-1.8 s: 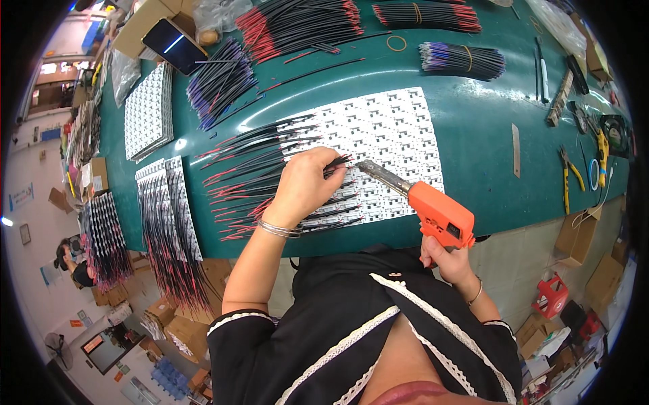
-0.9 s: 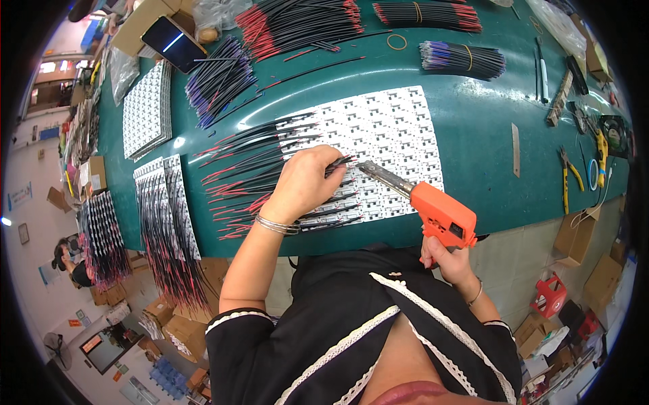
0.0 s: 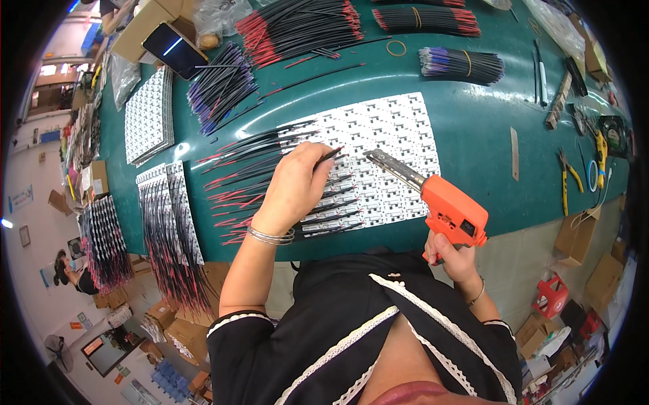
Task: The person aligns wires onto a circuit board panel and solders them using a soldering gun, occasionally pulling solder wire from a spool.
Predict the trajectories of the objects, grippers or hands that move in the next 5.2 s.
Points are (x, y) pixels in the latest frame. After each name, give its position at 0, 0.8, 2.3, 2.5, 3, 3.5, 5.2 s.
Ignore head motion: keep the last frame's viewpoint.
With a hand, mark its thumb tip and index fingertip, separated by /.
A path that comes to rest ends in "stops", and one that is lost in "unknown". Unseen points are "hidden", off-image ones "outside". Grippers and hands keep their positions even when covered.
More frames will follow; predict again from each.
orange soldering gun: (446, 202) (429, 200) (490, 178) (446, 182) (431, 185) (427, 184) (431, 163)
small bunch of black wires with red tips: (328, 156) (333, 159) (327, 149) (328, 148) (329, 149) (330, 149) (333, 138)
left hand: (331, 164)/(328, 152) (337, 164)/(333, 160) (326, 156)/(325, 149) (329, 154)/(326, 147) (333, 152)/(328, 146) (335, 152)/(330, 147) (331, 142)/(332, 136)
right hand: (437, 236)/(428, 218) (423, 229)/(419, 224) (471, 222)/(464, 182) (439, 218)/(436, 216) (424, 217)/(421, 212) (422, 216)/(422, 217) (430, 197)/(428, 202)

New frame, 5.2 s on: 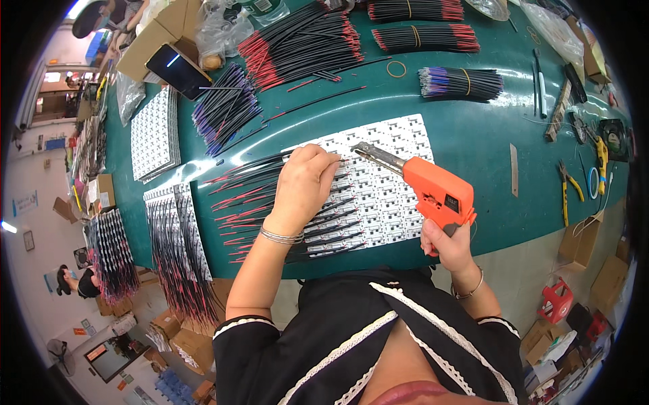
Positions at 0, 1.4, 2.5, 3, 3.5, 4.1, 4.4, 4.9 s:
orange soldering gun: (432, 185) (435, 190) (471, 177) (473, 183) (530, 196) (599, 258) (618, 274) (494, 159)
thick bunch of black wires with red tips: hidden hidden hidden hidden (313, 17) (216, 44) (227, 36) (321, 138)
left hand: (335, 165)/(336, 159) (336, 163)/(336, 160) (338, 165)/(337, 162) (319, 62)/(319, 59) (311, 26)/(304, 20) (238, 27)/(240, 29) (247, 38)/(252, 40) (328, 152)/(322, 147)
right hand: (430, 218)/(428, 223) (430, 223)/(427, 221) (459, 210)/(453, 194) (460, 216)/(455, 197) (514, 218)/(509, 197) (580, 265)/(586, 234) (599, 284)/(611, 230) (477, 197)/(470, 165)

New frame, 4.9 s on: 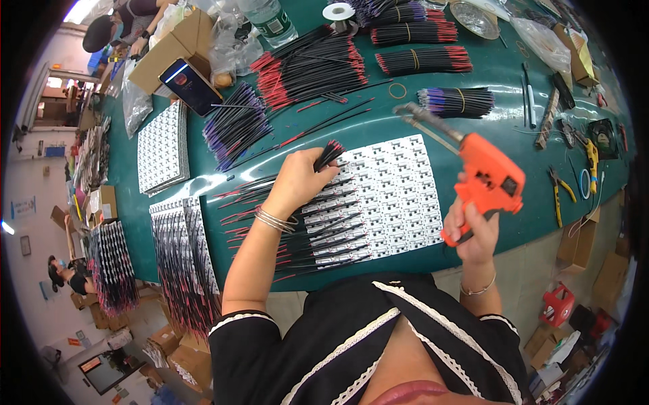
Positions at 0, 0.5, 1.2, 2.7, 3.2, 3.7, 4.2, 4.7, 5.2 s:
orange soldering gun: (486, 168) (439, 197) (423, 197) (442, 188) (432, 179) (424, 181) (418, 182) (426, 184) (420, 186)
thick bunch of black wires with red tips: (327, 157) (330, 159) (334, 160) (340, 160) (325, 150) (329, 152) (332, 153) stops
left hand: (334, 169)/(328, 165) (338, 167)/(327, 165) (340, 167)/(327, 166) (342, 166)/(334, 160) (333, 155)/(325, 148) (339, 157)/(327, 154) (338, 158)/(326, 158) (337, 157)/(327, 157) (340, 157)/(331, 154)
right hand: (472, 203)/(464, 175) (430, 227)/(425, 222) (418, 226)/(415, 222) (433, 219)/(426, 206) (426, 210)/(420, 199) (419, 211)/(416, 206) (416, 211)/(415, 211) stops

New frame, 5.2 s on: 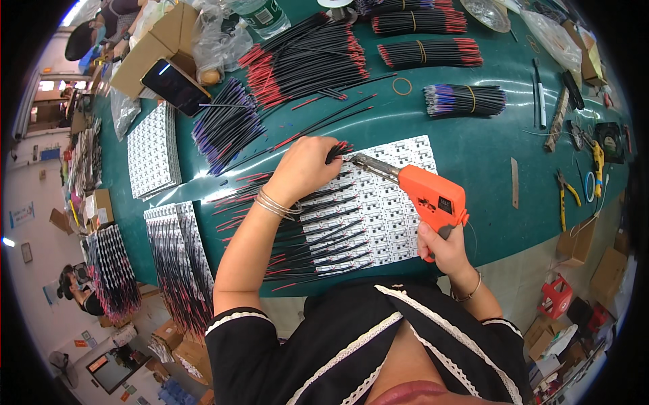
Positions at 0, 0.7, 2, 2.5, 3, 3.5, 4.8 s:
orange soldering gun: (427, 192) (487, 205) (455, 283) (444, 280) (448, 280) (446, 280) (445, 272)
thick bunch of black wires with red tips: (336, 152) (287, 132) (360, 253) (361, 253) (363, 251) (365, 250) (357, 243)
left hand: (341, 159)/(331, 155) (304, 135)/(294, 121) (366, 255)/(362, 247) (363, 255)/(361, 246) (364, 255)/(361, 247) (365, 255)/(361, 249) (366, 245)/(360, 239)
right hand: (421, 225)/(420, 222) (469, 232)/(466, 210) (443, 311)/(442, 300) (435, 308)/(436, 288) (439, 307)/(439, 291) (438, 307)/(439, 292) (436, 302)/(436, 282)

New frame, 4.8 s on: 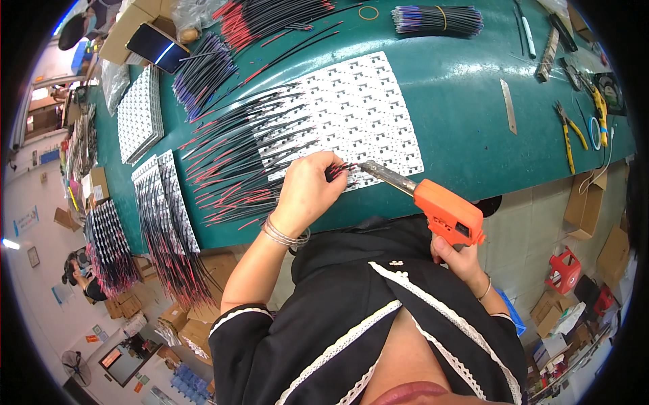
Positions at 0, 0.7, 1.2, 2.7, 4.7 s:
orange soldering gun: (441, 206) (446, 205) (440, 207) (435, 194) (478, 170)
thick bunch of black wires with red tips: (335, 171) (336, 170) (339, 170) (332, 165) (152, 83)
left hand: (344, 172)/(338, 167) (343, 171)/(337, 168) (343, 172)/(337, 171) (335, 164)/(336, 161) (82, 43)/(88, 32)
right hand: (434, 242)/(432, 220) (437, 241)/(435, 219) (434, 240)/(432, 219) (430, 228)/(428, 207) (468, 203)/(458, 184)

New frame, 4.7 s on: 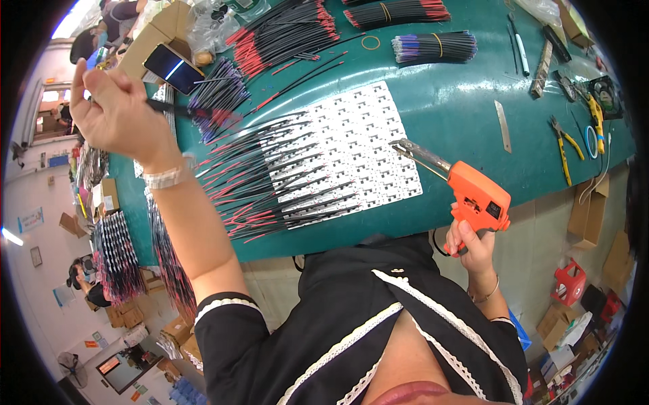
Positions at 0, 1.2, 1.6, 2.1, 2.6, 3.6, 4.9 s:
orange soldering gun: (474, 190) (451, 193) (433, 203) (429, 202) (437, 202) (447, 193) (426, 192)
thick bunch of black wires with red tips: (172, 108) (305, 136) (330, 175) (333, 176) (334, 176) (324, 167) (329, 166)
left hand: (106, 62)/(110, 50) (319, 137)/(309, 135) (338, 176)/(332, 170) (335, 182)/(333, 172) (334, 181)/(331, 172) (332, 171)/(330, 163) (334, 164)/(331, 160)
right hand: (464, 221)/(455, 204) (445, 224)/(440, 216) (427, 238)/(425, 219) (424, 237)/(422, 219) (431, 238)/(428, 218) (441, 225)/(432, 208) (422, 225)/(420, 213)

